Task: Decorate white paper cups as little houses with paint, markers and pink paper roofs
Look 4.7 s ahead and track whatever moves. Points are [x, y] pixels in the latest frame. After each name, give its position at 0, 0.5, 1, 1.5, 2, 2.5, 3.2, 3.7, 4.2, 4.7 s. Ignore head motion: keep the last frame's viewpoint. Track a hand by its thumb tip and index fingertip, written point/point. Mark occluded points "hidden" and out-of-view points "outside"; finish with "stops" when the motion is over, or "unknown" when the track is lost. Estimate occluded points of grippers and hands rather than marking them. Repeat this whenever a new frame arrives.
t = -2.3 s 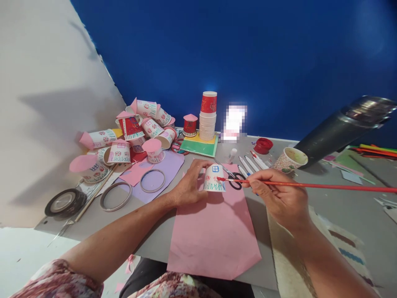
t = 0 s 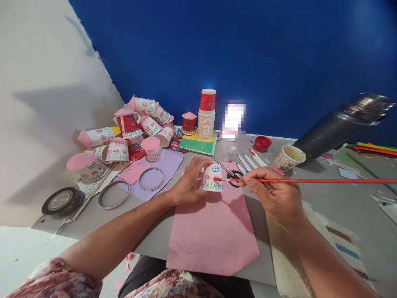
long red paintbrush: [305, 180] [313, 179] [311, 179] [314, 177] [315, 177] [315, 178] [311, 179] [314, 181] [314, 180] [316, 177]
left hand: [214, 194]/[216, 167] [211, 192]/[215, 165] [210, 191]/[215, 166] [208, 190]/[215, 165] [207, 190]/[216, 165] [206, 191]/[216, 165] [210, 194]/[217, 166] stops
right hand: [246, 177]/[243, 182] [252, 174]/[249, 179] [249, 177]/[247, 181] [254, 174]/[251, 180] [254, 174]/[251, 178] [254, 173]/[250, 177] [250, 175]/[248, 181] [254, 174]/[251, 179] stops

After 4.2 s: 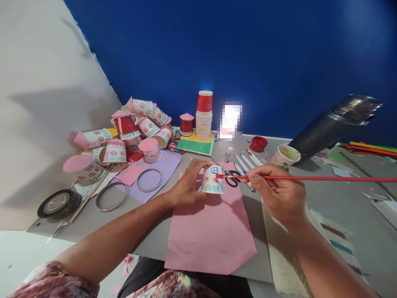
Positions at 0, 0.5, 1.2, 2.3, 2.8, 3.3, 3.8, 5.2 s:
white paper cup with drawn window and flowers: [213, 180] [214, 179] [211, 169] [207, 166] [207, 165] [208, 164] [207, 166] [206, 168]
long red paintbrush: [306, 178] [308, 175] [318, 180] [309, 111] [268, 110] [274, 110] stops
white marker with teal end: [248, 162] [248, 162] [248, 162] [248, 162] [248, 162] [248, 162] [248, 162] [264, 149]
left hand: [208, 194]/[215, 167] [207, 194]/[215, 167] [207, 183]/[207, 159] [211, 175]/[203, 153] [210, 175]/[203, 153] [210, 177]/[202, 154] [201, 179]/[203, 155] [202, 181]/[203, 157]
right hand: [250, 174]/[247, 179] [251, 173]/[248, 178] [269, 160]/[261, 162] [281, 118]/[277, 129] [258, 121]/[263, 125] [256, 133]/[259, 146] [258, 174]/[263, 182] [264, 158]/[264, 154]

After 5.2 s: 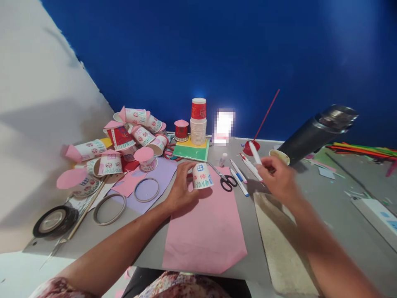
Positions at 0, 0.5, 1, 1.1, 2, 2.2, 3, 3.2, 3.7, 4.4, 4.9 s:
white paper cup with drawn window and flowers: [202, 176] [201, 178] [205, 184] [205, 184] [206, 186] stops
white marker with teal end: [256, 156] [246, 174] [238, 187] [238, 187] [238, 186] [236, 186] [234, 188] [234, 189] [233, 191] [235, 190] [236, 190]
left hand: [199, 189]/[199, 166] [204, 191]/[200, 168] [205, 194]/[206, 171] [205, 194]/[207, 171] [208, 195]/[208, 173] [207, 195]/[208, 173] [209, 199]/[210, 176] [210, 200]/[210, 176] [212, 201]/[210, 177] [209, 200]/[209, 176] [207, 200]/[207, 175]
right hand: [256, 164]/[256, 160] [239, 176]/[235, 170] [228, 186]/[228, 185] [227, 186]/[227, 186] [228, 185]/[226, 184] [227, 185]/[227, 185] [225, 188]/[224, 188] [225, 188]/[224, 188] [223, 190]/[222, 191] [226, 189]/[225, 190] [227, 188]/[226, 189]

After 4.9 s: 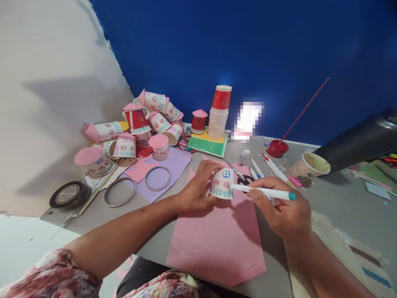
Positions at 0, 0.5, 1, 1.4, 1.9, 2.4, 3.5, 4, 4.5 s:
white marker with teal end: [262, 191] [265, 191] [263, 190] [260, 193] [265, 191] [260, 193] [269, 192] [268, 191] [272, 191]
left hand: [222, 197]/[227, 170] [221, 197]/[226, 169] [223, 198]/[227, 169] [227, 201]/[231, 173] [227, 201]/[231, 174] [229, 205]/[230, 175] [224, 200]/[228, 172] stops
right hand: [251, 188]/[249, 189] [253, 187]/[250, 189] [252, 187]/[251, 190] [250, 189]/[247, 192] [252, 188]/[250, 190] [249, 189]/[247, 191] [256, 187]/[254, 191] [257, 188]/[255, 191] [260, 186]/[258, 190]

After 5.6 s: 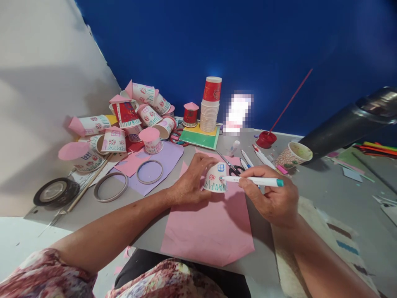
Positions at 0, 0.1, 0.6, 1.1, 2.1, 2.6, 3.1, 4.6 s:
white marker with teal end: [253, 180] [253, 180] [276, 173] [242, 165] [261, 177] [258, 176] [259, 176] [254, 179]
left hand: [221, 195]/[222, 165] [221, 195]/[222, 165] [218, 192]/[222, 163] [217, 196]/[222, 159] [210, 187]/[219, 161] [211, 188]/[219, 162] [211, 190]/[220, 166] [211, 192]/[220, 167]
right hand: [240, 177]/[239, 181] [241, 177]/[240, 181] [257, 168]/[252, 160] [227, 190]/[228, 162] [250, 173]/[246, 175] [248, 173]/[244, 175] [247, 173]/[243, 175] [242, 176]/[238, 179]

